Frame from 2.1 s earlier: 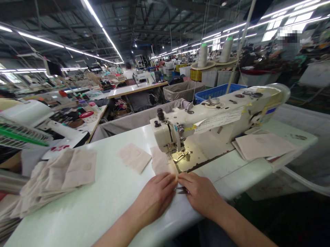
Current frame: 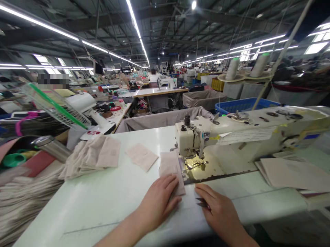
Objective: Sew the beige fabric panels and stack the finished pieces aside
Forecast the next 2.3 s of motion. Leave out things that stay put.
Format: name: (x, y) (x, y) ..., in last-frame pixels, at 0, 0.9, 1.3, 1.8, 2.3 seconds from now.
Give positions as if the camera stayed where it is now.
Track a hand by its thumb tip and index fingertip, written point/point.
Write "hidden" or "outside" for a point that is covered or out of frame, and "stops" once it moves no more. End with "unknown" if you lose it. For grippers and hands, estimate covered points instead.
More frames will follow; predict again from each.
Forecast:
beige fabric panel: (172, 174) (168, 186) (167, 192) (169, 191) (173, 190)
small dark thread snips: (202, 202) (195, 196) (202, 187) (204, 185) (206, 183)
left hand: (177, 193)/(179, 178) (160, 177)/(159, 177) (150, 179)/(151, 172) (152, 180)/(153, 171) (162, 184)/(157, 171)
right hand: (211, 205)/(195, 191) (186, 194)/(184, 185) (190, 187)/(189, 193) (195, 182)/(189, 185) (197, 180)/(191, 182)

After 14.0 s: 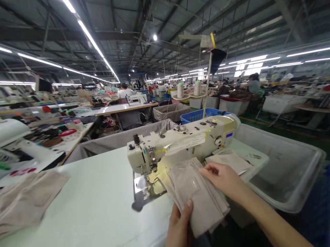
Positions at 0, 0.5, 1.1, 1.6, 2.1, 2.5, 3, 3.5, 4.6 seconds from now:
stack of beige fabric panels: (197, 196) (188, 175) (194, 185) (186, 180) stops
beige fabric panel: hidden hidden hidden (198, 176) (200, 199) (190, 213) (183, 218) (150, 229) (144, 223)
small dark thread snips: hidden hidden (208, 178) (228, 175) (232, 183) (226, 193) (219, 196) outside outside
left hand: (189, 197)/(187, 190) (193, 200)/(191, 211) (190, 173)/(196, 172) (185, 179)/(182, 181) (180, 205)/(175, 203) (160, 206)/(161, 210) (150, 208)/(151, 216) (146, 188)/(143, 193) (144, 182)/(143, 188)
right hand: (199, 169)/(204, 176) (201, 168)/(203, 166) (205, 178)/(202, 182) (210, 175)/(214, 179) (216, 179)/(216, 183) (210, 183)/(211, 189) (205, 190)/(207, 193) (166, 242)/outside (173, 246)/outside

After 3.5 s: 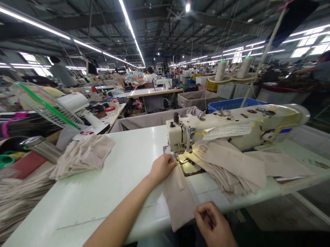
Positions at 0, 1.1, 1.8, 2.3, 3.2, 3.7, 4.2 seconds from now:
beige fabric panel: (179, 196) (174, 190) (174, 189) (173, 181) (173, 175) (170, 165) (168, 157)
beige fabric panel: (235, 161) (235, 161) (235, 161) (235, 161) (235, 161) (235, 161) (229, 155)
small dark thread snips: (209, 220) (197, 221) (196, 220) (196, 220) (192, 200) (201, 194) (246, 179)
left hand: (175, 163)/(172, 167) (173, 158)/(172, 162) (172, 157)/(171, 161) (183, 204)/(187, 204) (180, 204)/(187, 197) (179, 190)/(184, 185) (176, 179)/(180, 176)
right hand: (196, 210)/(197, 220) (201, 216)/(188, 214) (200, 219)/(187, 213) (202, 218)/(186, 207) (197, 204)/(183, 196) (202, 189)/(190, 183) (235, 172)/(232, 164)

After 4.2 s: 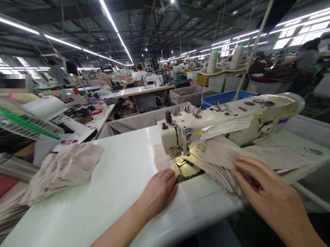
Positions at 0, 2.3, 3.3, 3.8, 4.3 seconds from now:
beige fabric panel: (163, 162) (140, 157) stops
beige fabric panel: (231, 155) (176, 207) (179, 202) (176, 198) (175, 197)
small dark thread snips: (252, 181) hidden (218, 220) (206, 229) (199, 227)
left hand: (175, 185)/(178, 182) (168, 191)/(172, 181) (169, 166)/(171, 168) (169, 164)/(169, 167) (169, 162)/(168, 166)

